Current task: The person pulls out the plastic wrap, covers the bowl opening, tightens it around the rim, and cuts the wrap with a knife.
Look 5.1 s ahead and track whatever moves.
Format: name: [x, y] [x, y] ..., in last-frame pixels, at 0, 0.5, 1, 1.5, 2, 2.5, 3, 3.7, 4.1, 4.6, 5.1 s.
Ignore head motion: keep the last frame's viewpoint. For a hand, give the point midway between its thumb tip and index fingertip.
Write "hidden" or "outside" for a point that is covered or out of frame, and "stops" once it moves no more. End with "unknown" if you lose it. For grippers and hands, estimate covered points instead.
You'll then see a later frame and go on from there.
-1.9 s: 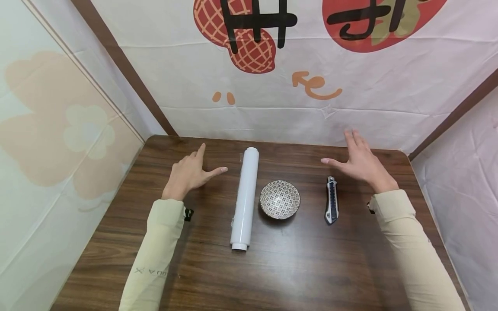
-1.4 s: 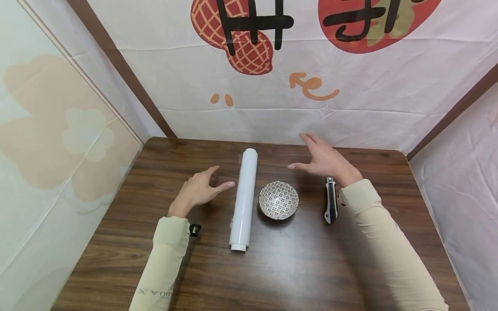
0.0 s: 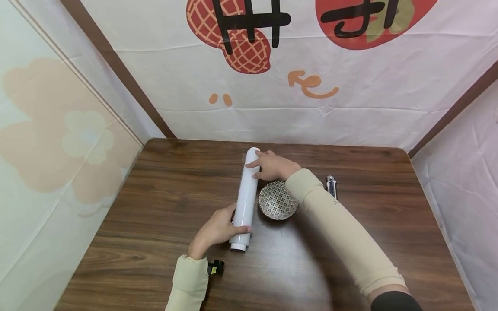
white roll of plastic wrap: [247, 198] [252, 192] [248, 190] [255, 183] [267, 178] [270, 178] [280, 173] [281, 173] [281, 173] [283, 170] [284, 167]
left hand: [238, 217] [237, 208] [223, 219] [219, 203] [221, 183] [215, 178] [227, 167] [241, 166] [242, 166] [240, 156] [241, 146]
right hand: [240, 172] [255, 166] [257, 150] [277, 151] [303, 162] [308, 161] [319, 167] [305, 161] [304, 163] [305, 155] [308, 146]

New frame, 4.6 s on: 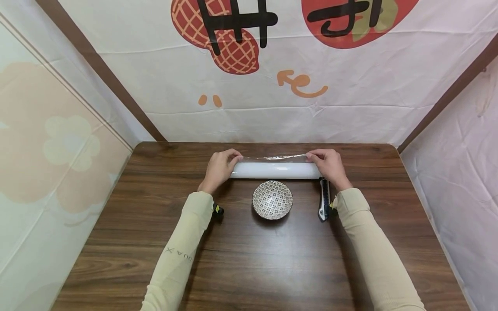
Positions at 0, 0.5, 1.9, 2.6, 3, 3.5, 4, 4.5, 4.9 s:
left hand: [232, 157] [233, 147] [228, 122] [227, 109] [224, 103] [222, 96] [222, 88] [222, 76] [219, 68]
right hand: [296, 154] [300, 145] [303, 123] [304, 111] [305, 106] [306, 97] [307, 89] [310, 77] [311, 68]

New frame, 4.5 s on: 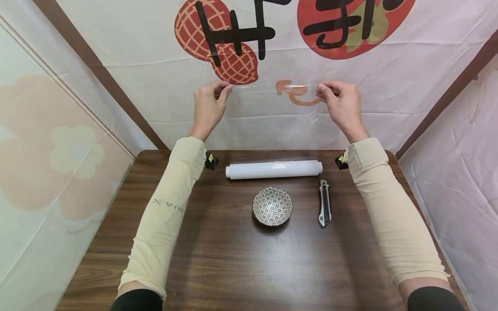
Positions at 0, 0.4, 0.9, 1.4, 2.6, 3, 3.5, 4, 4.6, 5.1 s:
white roll of plastic wrap: [274, 169] [274, 171] [274, 165] [274, 163] [272, 158] [271, 156] [269, 157] [270, 162] [273, 170] [274, 175]
left hand: [222, 86] [220, 78] [217, 61] [214, 52] [210, 121] [211, 157] [211, 196] [211, 233] [227, 244] [227, 210]
right hand: [307, 86] [308, 78] [311, 61] [313, 54] [319, 126] [321, 157] [317, 197] [317, 233] [300, 251] [301, 232]

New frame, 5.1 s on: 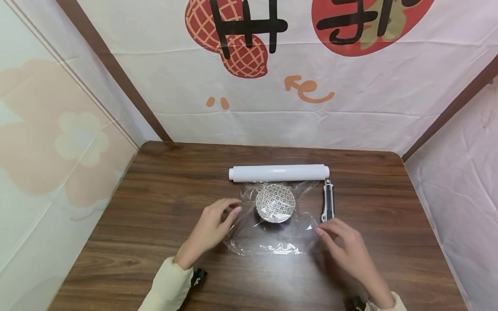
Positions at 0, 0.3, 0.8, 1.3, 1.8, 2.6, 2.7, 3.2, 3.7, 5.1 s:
left hand: [231, 205] [236, 179] [234, 162] [231, 183] [214, 180] [247, 192] [246, 192] [240, 197] [249, 201] [251, 210]
right hand: [306, 231] [303, 199] [291, 195] [285, 201] [285, 202] [280, 200] [278, 200] [284, 198] [277, 201] [280, 210]

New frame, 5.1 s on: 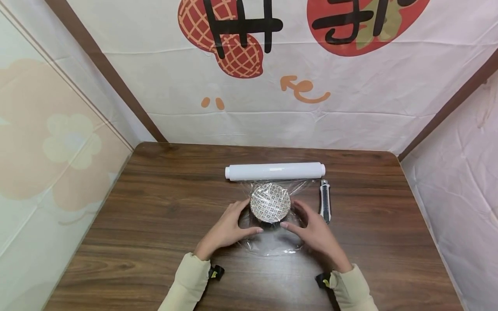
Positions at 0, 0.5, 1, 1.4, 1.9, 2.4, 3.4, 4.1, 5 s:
left hand: [247, 211] [244, 200] [244, 200] [243, 198] [243, 223] [238, 222] [230, 225] [236, 200] [239, 195]
right hand: [276, 211] [275, 201] [274, 201] [272, 205] [276, 229] [283, 233] [292, 219] [281, 201] [283, 197]

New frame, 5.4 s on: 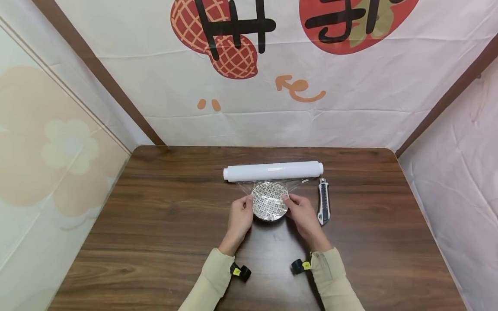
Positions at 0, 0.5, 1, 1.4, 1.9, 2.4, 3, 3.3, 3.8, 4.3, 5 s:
white roll of plastic wrap: [273, 171] [273, 171] [273, 171] [273, 171] [273, 171] [273, 171] [273, 171] [273, 171] [273, 171] [273, 170] [274, 182]
small patterned bowl: [270, 201] [269, 203] [270, 203] [269, 202] [271, 202] [270, 203] [269, 204] [269, 204] [268, 204] [268, 204] [259, 209]
silver and black utility knife: [324, 201] [324, 201] [324, 201] [324, 201] [324, 201] [324, 201] [324, 201] [325, 199] [334, 198] stops
right hand: [273, 195] [273, 197] [275, 202] [275, 203] [275, 202] [276, 199] [293, 200] [316, 205] [320, 194] [277, 170] [285, 189]

